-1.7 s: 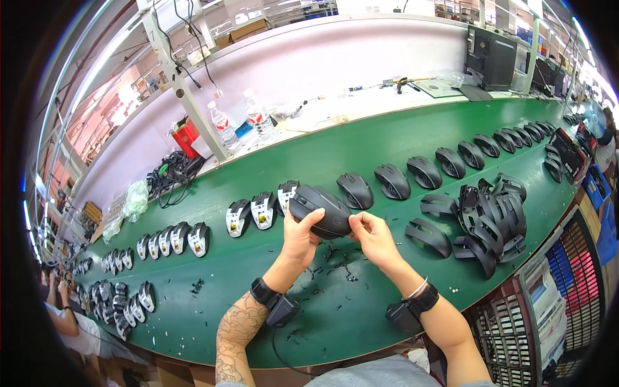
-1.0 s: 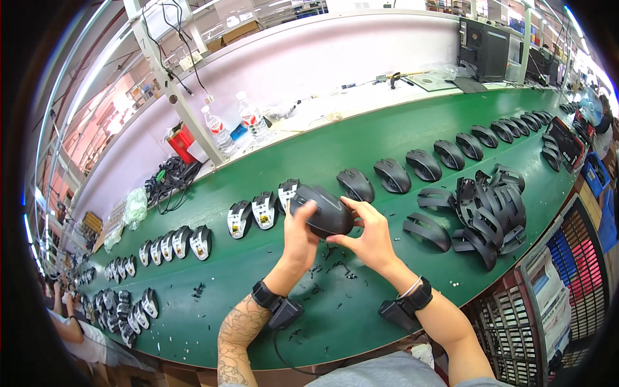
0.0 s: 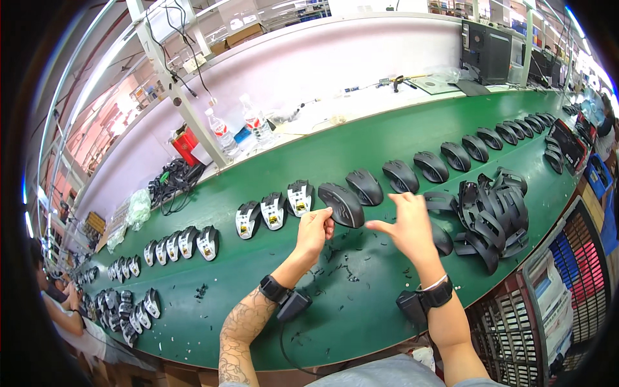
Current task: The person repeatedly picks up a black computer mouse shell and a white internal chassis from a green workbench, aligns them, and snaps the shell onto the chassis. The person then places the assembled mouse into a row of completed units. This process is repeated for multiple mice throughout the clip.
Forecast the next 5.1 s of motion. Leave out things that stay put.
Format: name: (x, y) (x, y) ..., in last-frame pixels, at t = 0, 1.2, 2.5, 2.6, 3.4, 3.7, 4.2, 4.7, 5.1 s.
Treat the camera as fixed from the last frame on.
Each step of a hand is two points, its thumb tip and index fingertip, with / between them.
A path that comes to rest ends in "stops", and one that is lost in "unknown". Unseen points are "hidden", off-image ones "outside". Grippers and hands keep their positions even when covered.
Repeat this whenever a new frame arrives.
black computer mouse: (341, 204) (358, 189) stops
black mouse shell: (441, 238) (360, 210) (343, 215) (342, 215) (338, 220) (329, 217) (322, 215) (322, 216) (326, 209)
white mouse chassis: (301, 197) (301, 197) (327, 225) (327, 225) (332, 224) (327, 220) (320, 222) (321, 224) (323, 215)
left hand: (329, 207)/(330, 224) (344, 190)/(350, 207) (298, 198)/(319, 200) (300, 200)/(321, 201) (319, 212)/(324, 203) (337, 225)/(315, 200) (316, 216)/(306, 196) (294, 203)/(310, 201) (288, 195)/(323, 214)
right hand: (371, 225)/(394, 195) (360, 229)/(363, 195) (334, 246)/(344, 212) (334, 245)/(345, 212) (339, 243)/(347, 210) (338, 245)/(343, 209) (351, 213)/(353, 230) (336, 244)/(345, 202) (343, 226)/(344, 216)

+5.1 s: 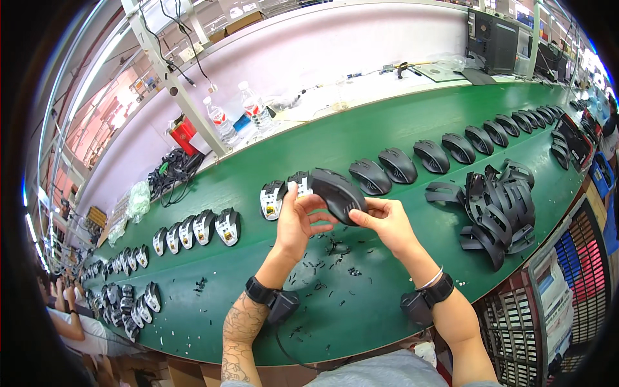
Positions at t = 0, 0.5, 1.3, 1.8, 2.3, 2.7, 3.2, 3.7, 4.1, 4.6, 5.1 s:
black mouse shell: (338, 195) (359, 187) (354, 186) (377, 179) stops
white mouse chassis: (335, 201) (354, 191) (350, 189) hidden hidden hidden hidden hidden hidden hidden hidden
black mouse shell: (444, 193) (444, 193) (438, 193) (372, 194) (377, 190) (377, 195) (335, 210) (341, 211) (329, 208) (327, 207) (335, 211)
white mouse chassis: (300, 185) (300, 185) (300, 185) (300, 185) (320, 184) (321, 184) (322, 217) (334, 216) (326, 214) (325, 215) (332, 220)
left hand: (293, 182)/(329, 202) (343, 191)/(347, 211) (345, 194)/(335, 191) (356, 189)/(360, 206) (328, 180)/(302, 173) (328, 196)/(303, 176) (306, 191)/(327, 190) (338, 208)/(326, 197) (334, 208)/(312, 193) (312, 200)/(317, 192) (300, 197)/(319, 201)
right hand: (350, 214)/(350, 204) (379, 197)/(400, 175) (426, 194)/(423, 172) (370, 210)/(375, 179) (369, 206)/(375, 186) (368, 206)/(374, 184) (339, 236)/(348, 197) (343, 232)/(353, 198) (342, 222)/(356, 193) (355, 205)/(358, 224) (341, 226)/(354, 205)

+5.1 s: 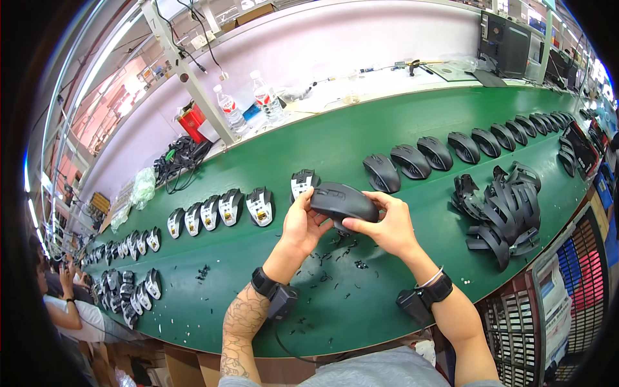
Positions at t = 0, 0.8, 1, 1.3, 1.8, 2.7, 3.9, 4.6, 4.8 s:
black mouse shell: (343, 202) (361, 191) (355, 182) (351, 182) (383, 172) stops
white mouse chassis: (341, 211) (354, 198) (349, 189) (345, 186) hidden hidden hidden hidden hidden
black mouse shell: hidden (465, 187) (462, 184) (458, 179) (413, 173) (363, 197) (369, 194) (346, 201) (347, 201)
white mouse chassis: (304, 185) (304, 185) (304, 185) (304, 185) (304, 185) (304, 185) (330, 175) (337, 200) (341, 202)
left hand: (306, 188)/(325, 193) (344, 196)/(347, 208) (342, 185)/(343, 198) (340, 188)/(333, 192) (362, 186)/(380, 193) (339, 184)/(342, 197) (343, 182)/(315, 162) (313, 179)/(333, 181) (309, 182)/(339, 180)
right hand: (348, 219)/(361, 198) (401, 182)/(422, 168) (450, 186)/(464, 166) (458, 188)/(471, 167) (405, 177)/(429, 143) (364, 219)/(371, 162) (366, 210)/(369, 185) (345, 227)/(358, 188) (348, 226)/(360, 189)

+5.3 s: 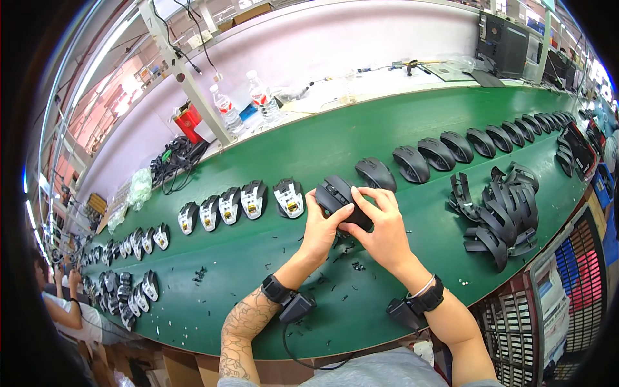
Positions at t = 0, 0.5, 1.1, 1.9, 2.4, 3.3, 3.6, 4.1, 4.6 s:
black mouse shell: (344, 203) (327, 195) (328, 200) (334, 200) (342, 191) (335, 196) (344, 195) (343, 195) (349, 188)
white mouse chassis: (339, 207) (326, 203) (327, 208) (334, 210) (341, 198) (333, 203) (343, 203) (342, 202) (351, 194)
left hand: (346, 202)/(330, 187) (327, 195)/(313, 179) (327, 196)/(318, 185) (298, 178)/(318, 186) (341, 200)/(345, 223) (318, 191)/(327, 212) (338, 197)/(346, 220) (347, 206)/(350, 221) (348, 189)/(351, 204)
right hand: (346, 225)/(356, 189) (358, 199)/(359, 218) (356, 201)/(359, 214) (345, 225)/(353, 196) (351, 212)/(354, 199) (363, 192)/(356, 212) (357, 201)/(350, 195) (355, 202)/(350, 193) (385, 187)/(406, 168)

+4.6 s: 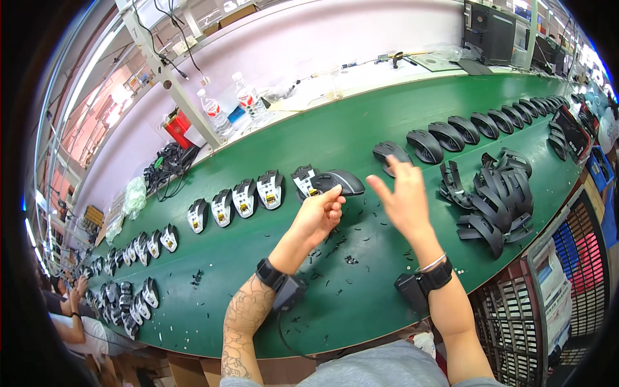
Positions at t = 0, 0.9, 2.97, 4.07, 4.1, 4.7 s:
black mouse shell: (339, 182) (355, 168) (371, 161) stops
white mouse chassis: (338, 188) (352, 173) hidden hidden hidden hidden
black mouse shell: (453, 184) (438, 154) (369, 180) (331, 202) (331, 202) (316, 194)
white mouse chassis: (306, 182) (306, 182) (328, 176) (320, 207) (320, 208) (310, 201)
left hand: (338, 184)/(342, 198) (350, 171)/(345, 174) (340, 178)/(316, 150) (335, 201)/(316, 187) (336, 201)/(316, 187) (319, 191)/(294, 176)
right hand: (375, 179)/(396, 159) (428, 160)/(447, 138) (367, 195)/(366, 169) (333, 223)/(344, 189) (333, 223)/(344, 189) (346, 196)/(345, 205)

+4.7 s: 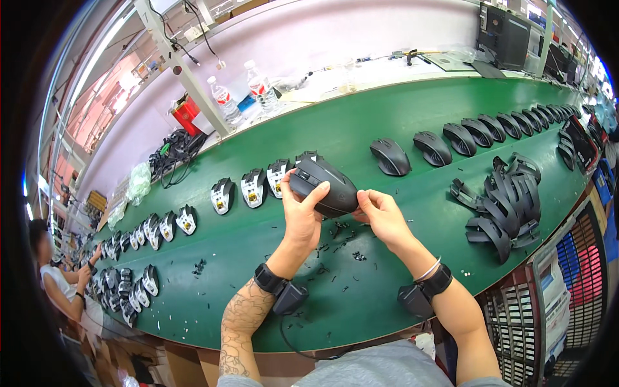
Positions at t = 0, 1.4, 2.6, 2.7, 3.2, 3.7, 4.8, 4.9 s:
black mouse shell: (324, 188) (344, 188) (358, 158) stops
white mouse chassis: (321, 195) (341, 194) hidden hidden hidden hidden hidden hidden
black mouse shell: hidden (465, 197) (397, 204) (398, 200) (367, 177) (376, 168) (345, 190) (347, 189)
white mouse chassis: (307, 159) (307, 159) (307, 159) (307, 159) (307, 159) (307, 159) (329, 199) (337, 196)
left hand: (327, 185)/(301, 169) (335, 184)/(347, 211) (384, 178)/(388, 180) (381, 178)/(384, 185) (357, 169)/(362, 172) (345, 153)/(323, 140) (321, 173)/(335, 169) (339, 182)/(334, 171)
right hand: (354, 191)/(352, 200) (353, 197)/(354, 199) (389, 193)/(402, 140) (391, 186)/(399, 141) (372, 205)/(374, 158) (378, 187)/(382, 156) (345, 213)/(355, 175) (347, 212)/(355, 175)

